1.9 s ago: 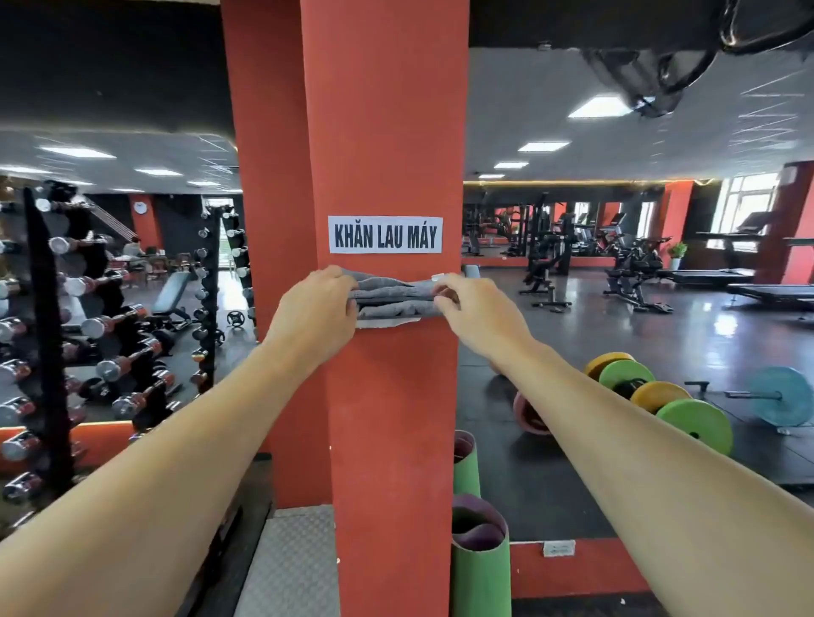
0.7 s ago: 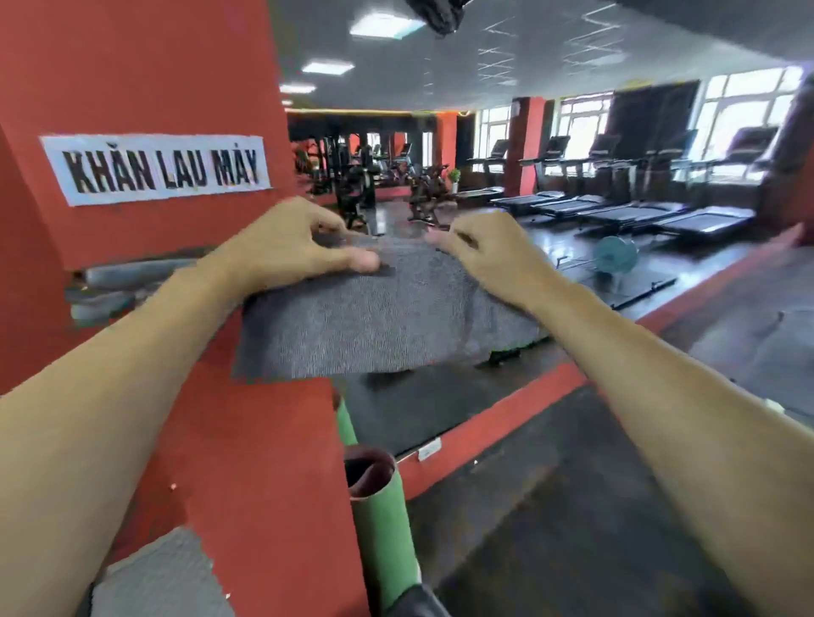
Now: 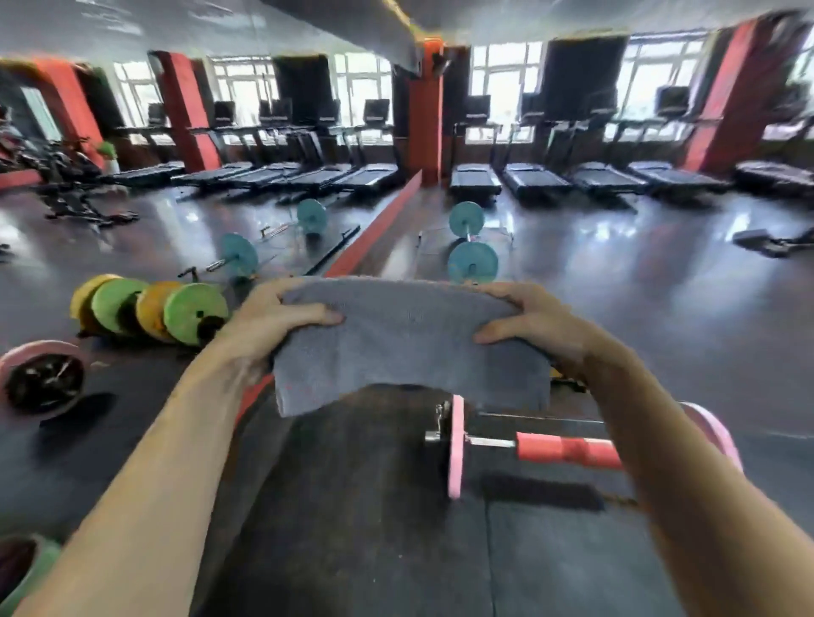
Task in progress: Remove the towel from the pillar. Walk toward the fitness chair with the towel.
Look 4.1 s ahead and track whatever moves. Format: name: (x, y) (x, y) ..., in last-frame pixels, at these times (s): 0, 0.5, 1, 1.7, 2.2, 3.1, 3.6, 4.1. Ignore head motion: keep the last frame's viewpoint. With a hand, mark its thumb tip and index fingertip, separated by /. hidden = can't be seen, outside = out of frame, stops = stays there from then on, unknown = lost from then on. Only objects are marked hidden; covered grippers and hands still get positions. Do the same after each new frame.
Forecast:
gray towel: (410, 337) outside outside hidden hidden hidden hidden hidden
left hand: (340, 327)/(346, 302) outside outside unknown
right hand: (475, 342)/(452, 310) outside outside unknown

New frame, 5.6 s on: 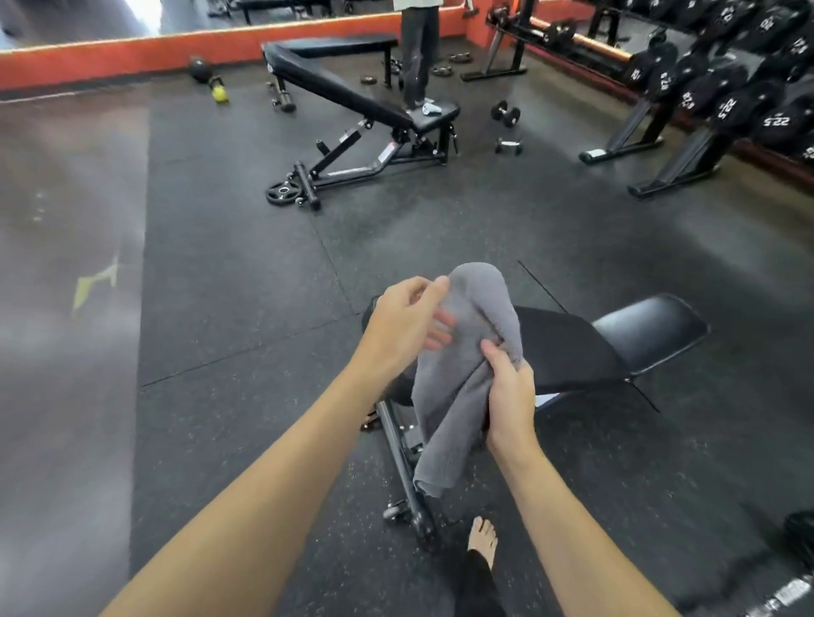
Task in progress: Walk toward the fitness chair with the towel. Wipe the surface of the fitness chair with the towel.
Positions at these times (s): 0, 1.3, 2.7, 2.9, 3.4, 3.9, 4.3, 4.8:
gray towel: (460, 363) (449, 331) (505, 328) (480, 339) (482, 329) (494, 334) (518, 331) (522, 333)
left hand: (441, 279)/(446, 303) (397, 314)/(400, 306) (419, 307)/(403, 297) (416, 306)/(404, 296) (427, 307)/(411, 298) (452, 315)/(437, 300) (454, 313)/(440, 304) (510, 303)/(496, 298)
right hand: (481, 343)/(469, 337) (434, 331)/(432, 311) (496, 321)/(495, 302) (475, 344)/(466, 319) (479, 321)/(471, 305) (486, 329)/(477, 305) (513, 327)/(507, 308) (511, 335)/(501, 318)

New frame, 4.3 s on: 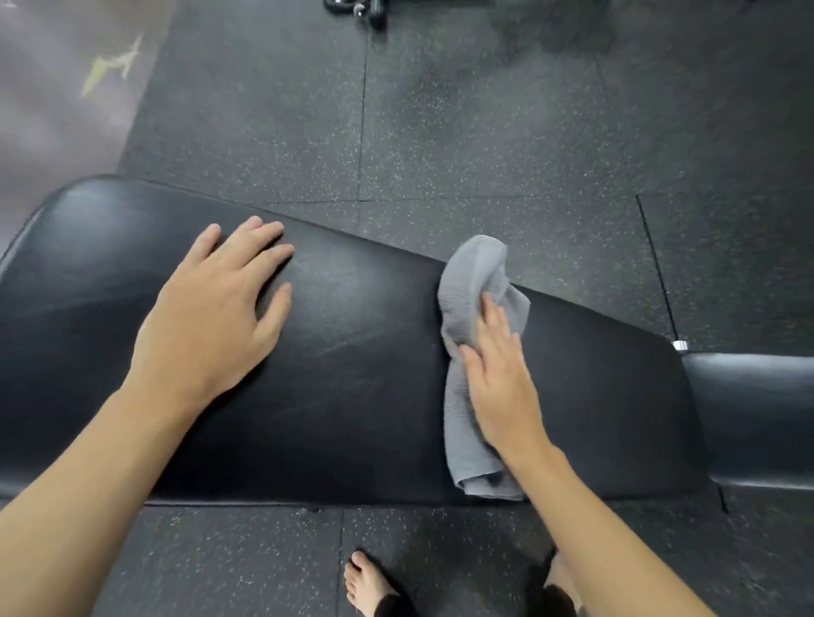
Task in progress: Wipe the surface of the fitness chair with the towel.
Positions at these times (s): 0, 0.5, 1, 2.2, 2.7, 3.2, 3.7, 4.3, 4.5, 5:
gray towel: (473, 356) (478, 365) (650, 409) (684, 411) (658, 378) (702, 418) (761, 387) outside outside (761, 391)
left hand: (281, 279)/(281, 243) (466, 295)/(458, 267) (549, 355)/(529, 304) (632, 367)/(618, 324) (630, 364)/(616, 321) (648, 371)/(634, 330) (689, 398)/(671, 355) stops
right hand: (467, 344)/(478, 297) (447, 361)/(451, 313) (646, 394)/(662, 369) (685, 384)/(693, 360) (660, 358)/(664, 331) (710, 419)/(706, 392) (732, 387)/(730, 359) outside outside (742, 357)/(730, 351)

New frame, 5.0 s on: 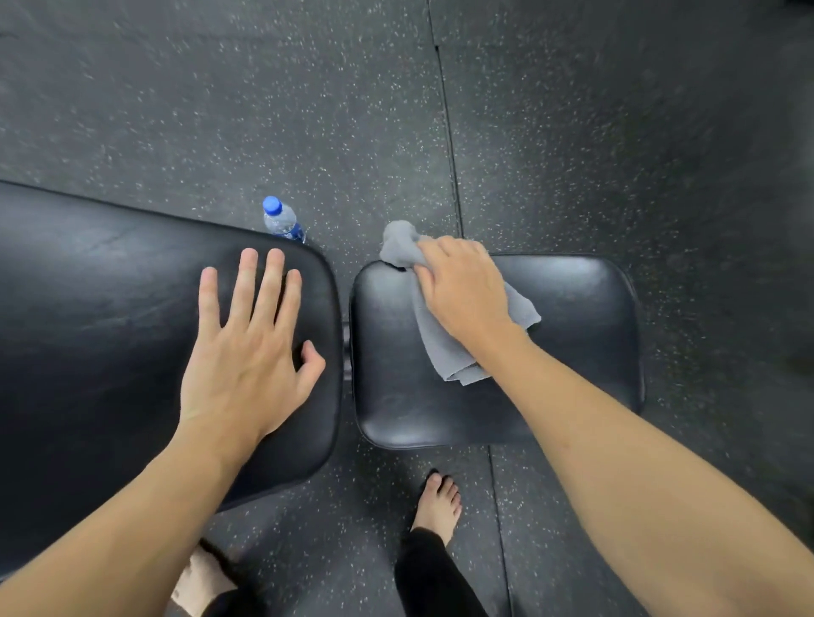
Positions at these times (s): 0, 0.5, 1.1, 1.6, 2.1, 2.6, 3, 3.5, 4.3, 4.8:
gray towel: (452, 312) (594, 327) (549, 381) (449, 379) (395, 383) (275, 365) (264, 309) outside outside outside
left hand: (301, 339)/(279, 270) (302, 339)/(279, 271) (310, 342)/(281, 274) (303, 339)/(280, 273) (286, 342)/(275, 291) (15, 329)/(13, 268) outside outside outside outside
right hand: (426, 263)/(425, 256) (604, 292)/(614, 258) (516, 434)/(551, 383) (477, 423)/(435, 379) (346, 406)/(328, 370) (271, 336)/(271, 292) (227, 219)/(258, 232) outside outside outside

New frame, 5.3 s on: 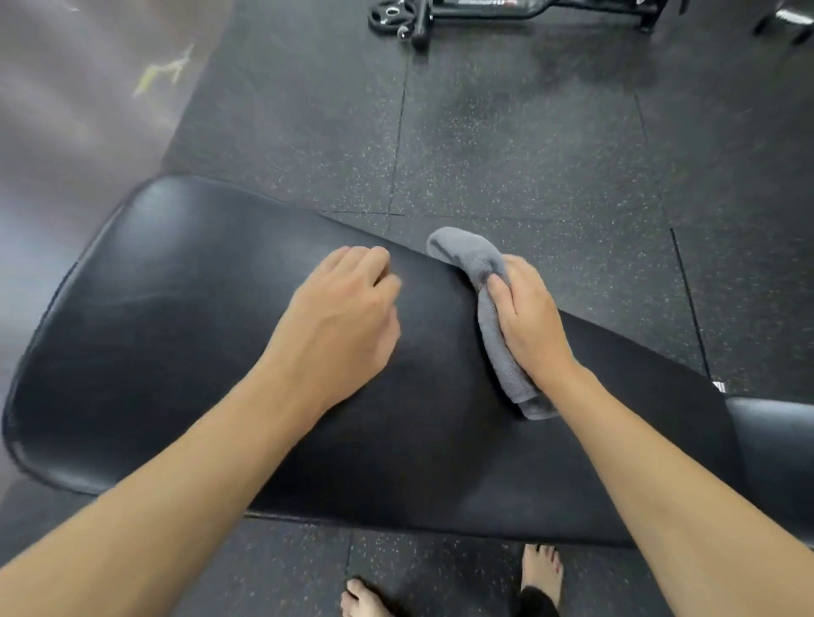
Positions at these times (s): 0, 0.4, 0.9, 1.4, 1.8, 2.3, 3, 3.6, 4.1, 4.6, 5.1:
gray towel: (493, 318) (491, 322) (204, 245) (141, 410) (237, 484) (337, 501) (588, 520) (511, 460) (526, 463) (676, 508) (621, 478)
left hand: (375, 306)/(371, 315) (276, 269)/(270, 265) (84, 204)/(114, 177) (100, 255)/(124, 270) (202, 323)/(220, 318) (277, 371)/(280, 323) (465, 399)/(452, 357) (494, 389)/(490, 345) (501, 395)/(486, 359) (621, 431)/(608, 372) (622, 428)/(602, 369)
right hand: (498, 278)/(486, 280) (485, 268)/(471, 284) (147, 211)/(115, 242) outside/(27, 438) (265, 511)/(223, 511) (293, 563)/(254, 518) (592, 541)/(593, 495) (508, 548)/(528, 471) (501, 540)/(543, 471) (641, 545)/(690, 494) (600, 538)/(640, 484)

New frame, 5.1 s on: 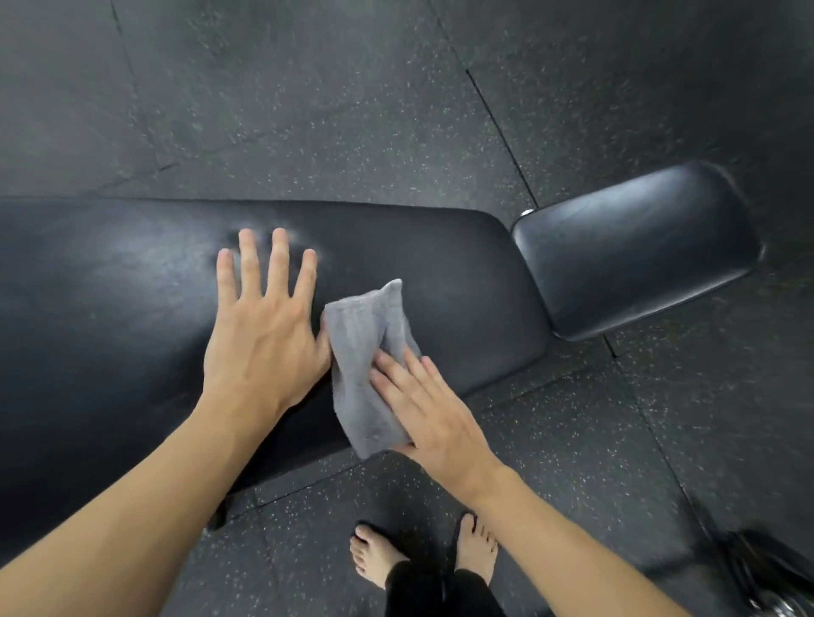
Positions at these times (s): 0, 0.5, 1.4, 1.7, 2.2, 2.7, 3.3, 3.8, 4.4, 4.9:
gray towel: (369, 363) (497, 377) (544, 340) (469, 230) (450, 270) outside (177, 306) outside outside (212, 322)
left hand: (330, 311)/(298, 252) (326, 308)/(298, 249) (398, 297)/(370, 238) (395, 298)/(369, 240) (379, 284)/(368, 227) outside outside outside unknown
right hand: (374, 432)/(376, 362) (479, 382)/(514, 338) (535, 316)/(530, 307) (459, 220)/(453, 194) (439, 258)/(436, 223) outside (143, 294)/(147, 228) outside outside (172, 314)/(188, 244)

